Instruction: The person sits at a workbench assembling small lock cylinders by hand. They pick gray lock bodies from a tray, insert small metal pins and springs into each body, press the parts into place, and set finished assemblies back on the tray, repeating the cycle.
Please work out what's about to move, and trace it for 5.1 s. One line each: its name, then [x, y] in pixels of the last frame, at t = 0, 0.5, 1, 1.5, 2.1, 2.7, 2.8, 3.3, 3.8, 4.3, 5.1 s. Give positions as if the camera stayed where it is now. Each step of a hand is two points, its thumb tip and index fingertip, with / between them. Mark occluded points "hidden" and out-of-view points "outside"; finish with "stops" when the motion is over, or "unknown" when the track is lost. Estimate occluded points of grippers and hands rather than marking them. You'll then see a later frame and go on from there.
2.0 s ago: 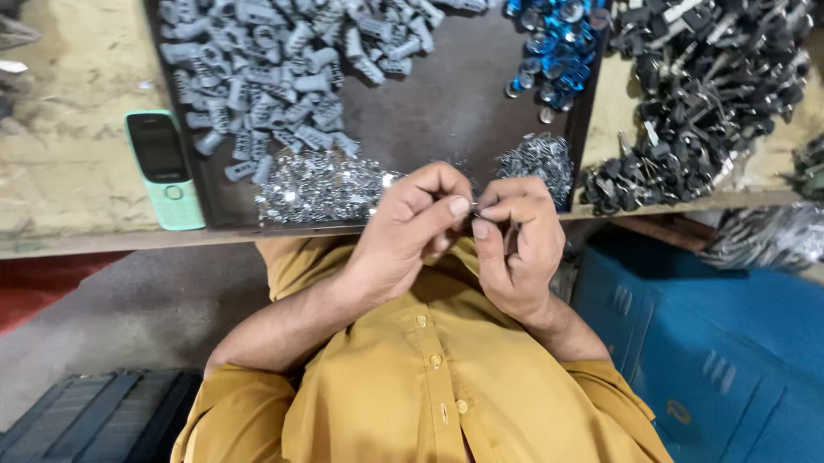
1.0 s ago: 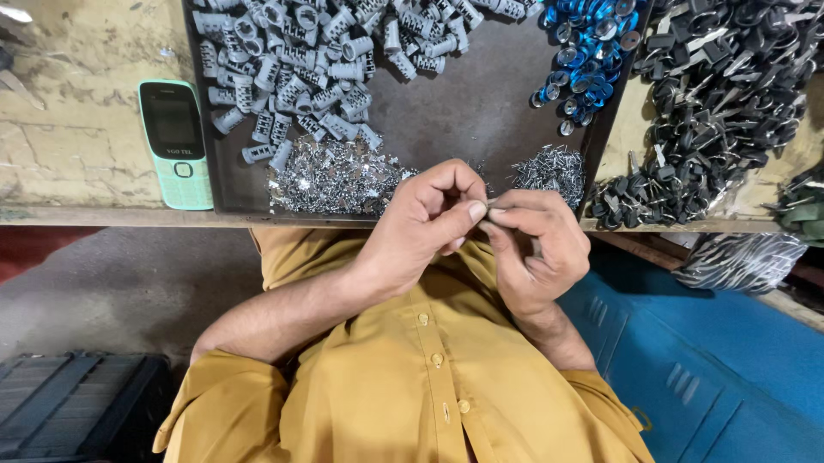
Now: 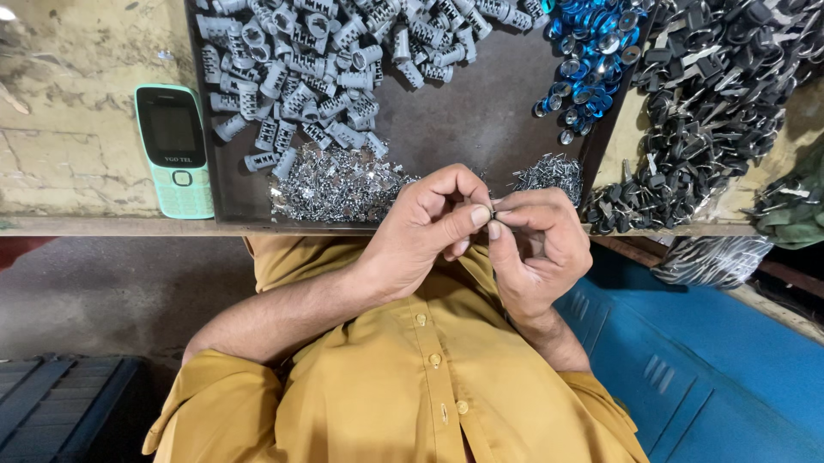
gray lock cylinder body: hidden hidden hidden [410, 58] [444, 203] [468, 241] [467, 247] [473, 238] [471, 227] hidden hidden
tiny metal lock piece with spring: [493, 215] [491, 214] [453, 206] [409, 198] [429, 209] hidden hidden hidden hidden hidden hidden
left hand: [484, 210]/[479, 215] [481, 213]/[474, 216] [475, 205]/[467, 209] [403, 196]/[395, 201] [422, 206]/[413, 211] [457, 243]/[435, 241] [456, 249]/[436, 245] [460, 242]/[441, 235] [459, 231]/[443, 234] [448, 207]/[442, 205] [450, 208]/[452, 197]
right hand: [492, 216]/[507, 214] [489, 218]/[502, 216] [495, 192]/[510, 186] [413, 79]/[413, 38] [446, 206]/[457, 176] [471, 229]/[468, 218] [474, 231]/[470, 222] [483, 231]/[476, 217] [482, 221]/[481, 208] [507, 176]/[517, 151] [533, 117]/[537, 102]

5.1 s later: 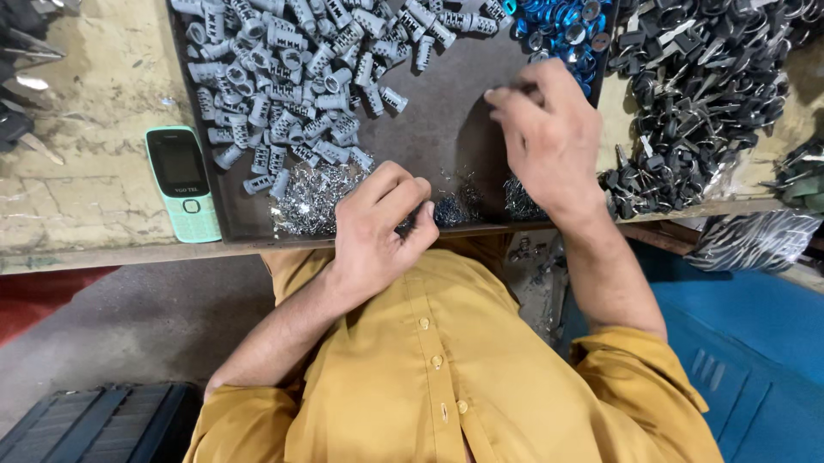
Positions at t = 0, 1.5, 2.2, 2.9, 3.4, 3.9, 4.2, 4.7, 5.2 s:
blue lock cap: hidden [452, 197] [449, 202] [442, 213] [449, 207] [441, 210] [437, 211] [437, 226] [445, 224]
black-headed keys on a ring: hidden hidden [654, 89] [461, 222] [475, 208] [457, 197] [465, 204] [506, 211] [489, 224]
left hand: [425, 207]/[424, 196] [471, 197]/[466, 185] [462, 208]/[461, 193] [443, 213]/[453, 195] [438, 217]/[449, 196] [427, 214]/[421, 195] [424, 217]/[421, 199] [416, 216]/[433, 212] [434, 221]/[442, 217]
right hand: [500, 113]/[499, 98] [646, 85]/[662, 36] [652, 84]/[668, 75] [481, 233]/[476, 218] [478, 217]/[479, 191] [440, 202]/[432, 170] [447, 205]/[432, 190] [419, 237]/[428, 200] [445, 241]/[464, 190]

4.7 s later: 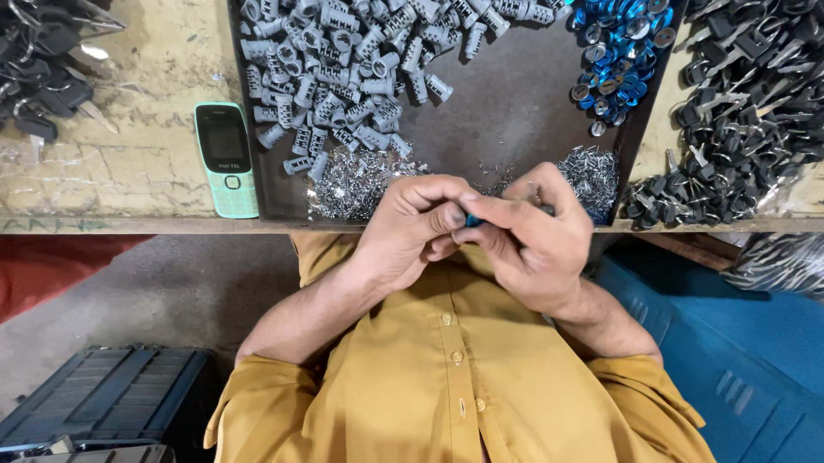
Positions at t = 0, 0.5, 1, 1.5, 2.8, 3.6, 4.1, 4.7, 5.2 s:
gray lock cylinder body: [461, 207] [466, 210] [476, 150] [487, 86] stops
blue lock cap: [471, 220] [478, 219] [479, 236] hidden [509, 87] stops
black-headed keys on a ring: [546, 211] [526, 222] [508, 234] hidden [542, 73] stops
left hand: [456, 209]/[472, 206] [473, 215]/[481, 212] [484, 233]/[488, 211] [397, 181]/[377, 161] [393, 215]/[390, 206] [445, 229]/[438, 225] [450, 210]/[446, 211] [466, 220]/[468, 225] [475, 219]/[469, 222]
right hand: [458, 230]/[472, 194] [484, 237]/[509, 186] [503, 237]/[495, 189] [505, 101]/[500, 70] [446, 197]/[439, 185] [481, 202]/[497, 184] [509, 158]/[514, 155] [484, 215]/[496, 211] [492, 218]/[495, 205]

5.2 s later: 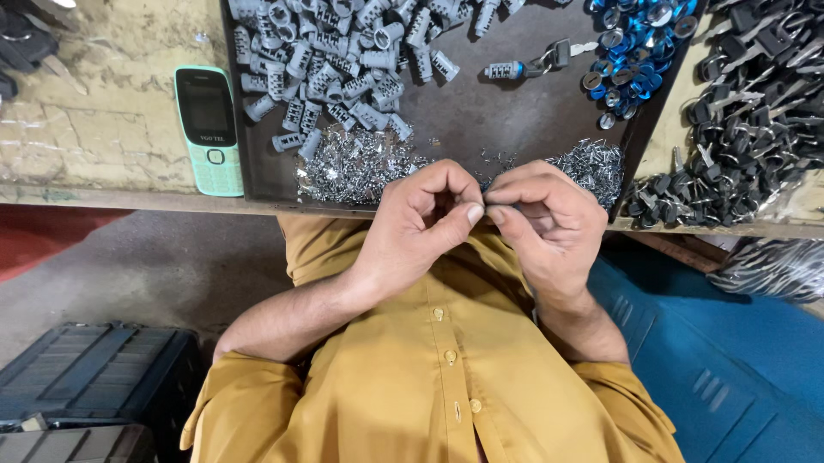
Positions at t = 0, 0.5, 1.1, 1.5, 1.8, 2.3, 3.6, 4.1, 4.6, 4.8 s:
gray lock cylinder body: hidden hidden hidden hidden hidden hidden [470, 214] [481, 222] [481, 242] [480, 235]
tiny metal lock piece with spring: [485, 207] [504, 219] [526, 232] [506, 229] [499, 226] [482, 227] [454, 216] hidden hidden hidden
left hand: [477, 210]/[470, 212] [492, 203]/[489, 200] [517, 226]/[513, 229] [496, 223]/[495, 226] [489, 221]/[487, 225] [473, 224]/[470, 226] [443, 215]/[437, 213] [464, 221]/[453, 218] [471, 245]/[446, 237] [472, 230]/[443, 228]
right hand: [495, 210]/[500, 196] [614, 196]/[625, 190] [544, 232]/[562, 227] [504, 232]/[525, 230] [496, 230]/[519, 229] [481, 231]/[499, 221] [467, 212]/[482, 188] [490, 217]/[487, 201] [486, 233]/[483, 217] [488, 230]/[485, 215]

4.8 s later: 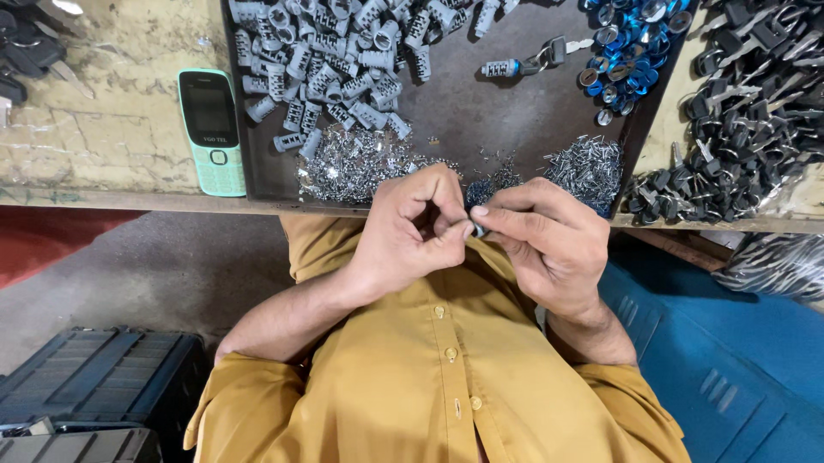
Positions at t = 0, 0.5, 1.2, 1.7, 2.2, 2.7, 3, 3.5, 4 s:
gray lock cylinder body: [498, 68] [498, 68] [498, 68] [498, 68] [498, 68] [498, 68] [449, 205] hidden hidden
blue lock cap: [515, 67] [515, 67] [515, 67] [515, 67] [515, 67] [515, 67] [460, 208] hidden hidden
black-headed keys on a ring: [551, 54] [551, 54] [551, 54] [551, 54] [551, 54] [534, 65] [485, 210] [483, 227] [499, 224]
gray lock cylinder body: [478, 229] [477, 209] [484, 210] [489, 210] [471, 195] [452, 179] [441, 170] hidden hidden
blue lock cap: hidden hidden [619, 48] [505, 201] [476, 191] [446, 180] [456, 174] [466, 222] [476, 241]
left hand: [470, 224]/[441, 222] [469, 221]/[472, 210] [457, 193]/[451, 184] [490, 221]/[482, 212] [505, 231]/[512, 214] [438, 185]/[442, 172] [451, 183]/[455, 163] [461, 223]/[469, 204] [467, 249]/[475, 231]
right hand: [485, 224]/[482, 208] [466, 225]/[492, 196] [632, 71]/[637, 53] [507, 214]/[518, 189] [471, 241]/[507, 209] [552, 67]/[556, 30] [511, 209]/[512, 188] [503, 237]/[502, 227] [486, 245]/[516, 200]

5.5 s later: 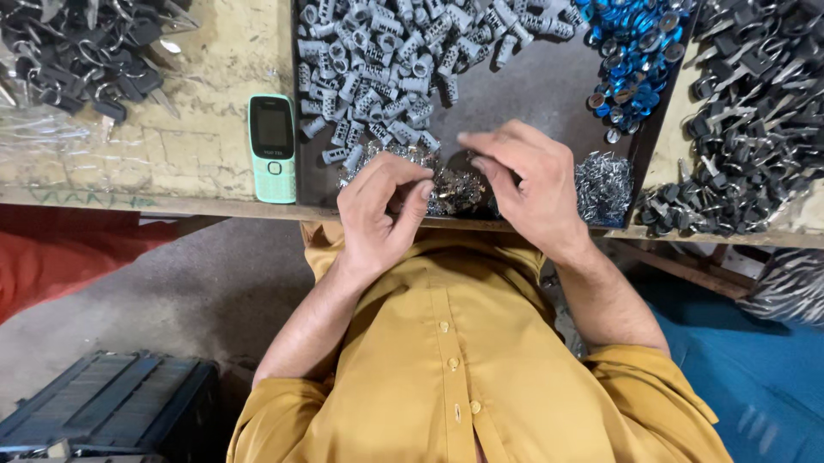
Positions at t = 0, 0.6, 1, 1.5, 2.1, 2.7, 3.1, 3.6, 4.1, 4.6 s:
tiny metal lock piece with spring: hidden hidden hidden [511, 232] [510, 210] [509, 186] [516, 194] [513, 201] [507, 200] hidden
left hand: [427, 180]/[423, 176] [446, 191]/[439, 179] [504, 244]/[501, 239] [506, 234]/[502, 229] [481, 189]/[472, 187] [500, 186]/[493, 185] [508, 192]/[501, 193] [506, 197]/[498, 201] [500, 199]/[493, 204] [505, 193]/[498, 193]
right hand: [482, 157]/[467, 137] [496, 174]/[491, 164] [509, 241]/[519, 236] [504, 232]/[519, 224] [528, 167]/[531, 148] [519, 182]/[523, 180] [520, 192]/[524, 190] [524, 202]/[524, 196] [518, 202]/[517, 195] [563, 189]/[574, 152]

